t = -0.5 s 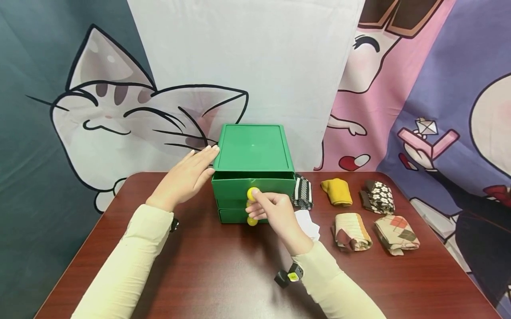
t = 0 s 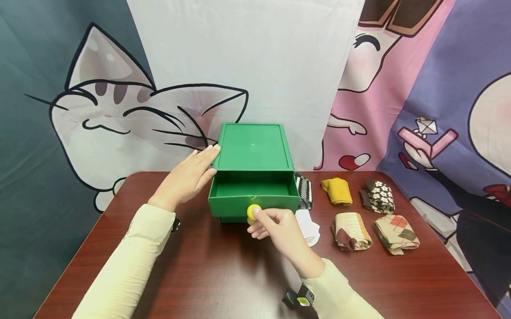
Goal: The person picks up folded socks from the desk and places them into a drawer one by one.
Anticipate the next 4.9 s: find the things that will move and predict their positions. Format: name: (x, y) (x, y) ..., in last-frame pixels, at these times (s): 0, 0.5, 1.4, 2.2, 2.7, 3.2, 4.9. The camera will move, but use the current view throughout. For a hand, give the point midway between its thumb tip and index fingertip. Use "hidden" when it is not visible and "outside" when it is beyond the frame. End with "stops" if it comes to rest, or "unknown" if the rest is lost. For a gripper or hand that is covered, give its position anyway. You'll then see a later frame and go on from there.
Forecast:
green plastic drawer with yellow knob: (254, 196) (254, 205) (255, 210) stops
right hand: (249, 218) (249, 238) (256, 255) (322, 192) (316, 172) unknown

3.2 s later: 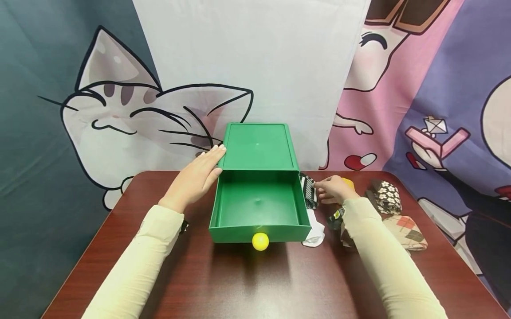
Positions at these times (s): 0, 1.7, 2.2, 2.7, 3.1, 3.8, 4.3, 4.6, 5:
black and white striped socks: (310, 191) (311, 185) (316, 178) (323, 169) (329, 160) (318, 151) (276, 166) (259, 179) (249, 194)

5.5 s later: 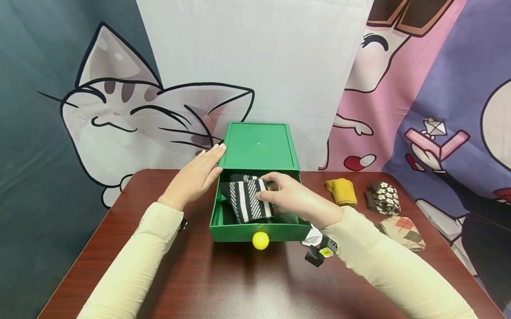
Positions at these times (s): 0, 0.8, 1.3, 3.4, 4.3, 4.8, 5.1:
right hand: (257, 190) (254, 195) (284, 175) (214, 179) unknown

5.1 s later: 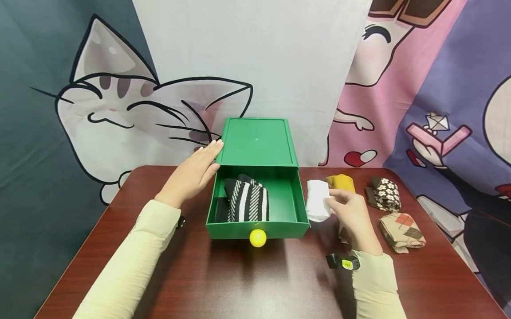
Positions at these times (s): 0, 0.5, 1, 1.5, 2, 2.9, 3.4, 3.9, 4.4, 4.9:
white folded socks: hidden (334, 187) (335, 179) (301, 181) (292, 191) (285, 204) stops

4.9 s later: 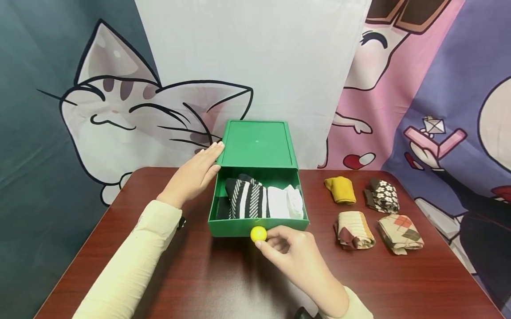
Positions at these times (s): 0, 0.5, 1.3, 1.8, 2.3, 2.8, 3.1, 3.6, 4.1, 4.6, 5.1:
green plastic drawer with yellow knob: (258, 206) (258, 197) (257, 182) (257, 178) stops
green plastic drawer with yellow knob: hidden hidden (254, 197) (254, 197) (254, 197) (254, 196) (255, 196) (255, 201) (255, 211) (256, 221) (257, 226)
right hand: (258, 245) (259, 224) (258, 190) (258, 185) (259, 198) (254, 204) (253, 206) (253, 214) (252, 238) (252, 259) (256, 274)

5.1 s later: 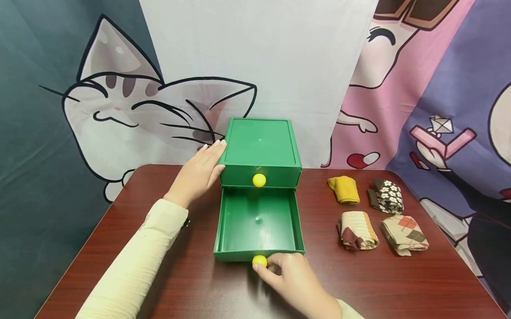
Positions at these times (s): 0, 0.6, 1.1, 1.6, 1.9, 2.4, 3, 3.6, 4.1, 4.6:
mustard yellow folded socks: (345, 189) (345, 189) (345, 189) (345, 189) (345, 189) (343, 189) (340, 188) (336, 190) (336, 189) (330, 185)
right hand: (258, 274) (264, 275) (320, 211) (342, 179) (347, 177) (347, 189) (344, 191) (340, 193) (342, 193) (334, 190)

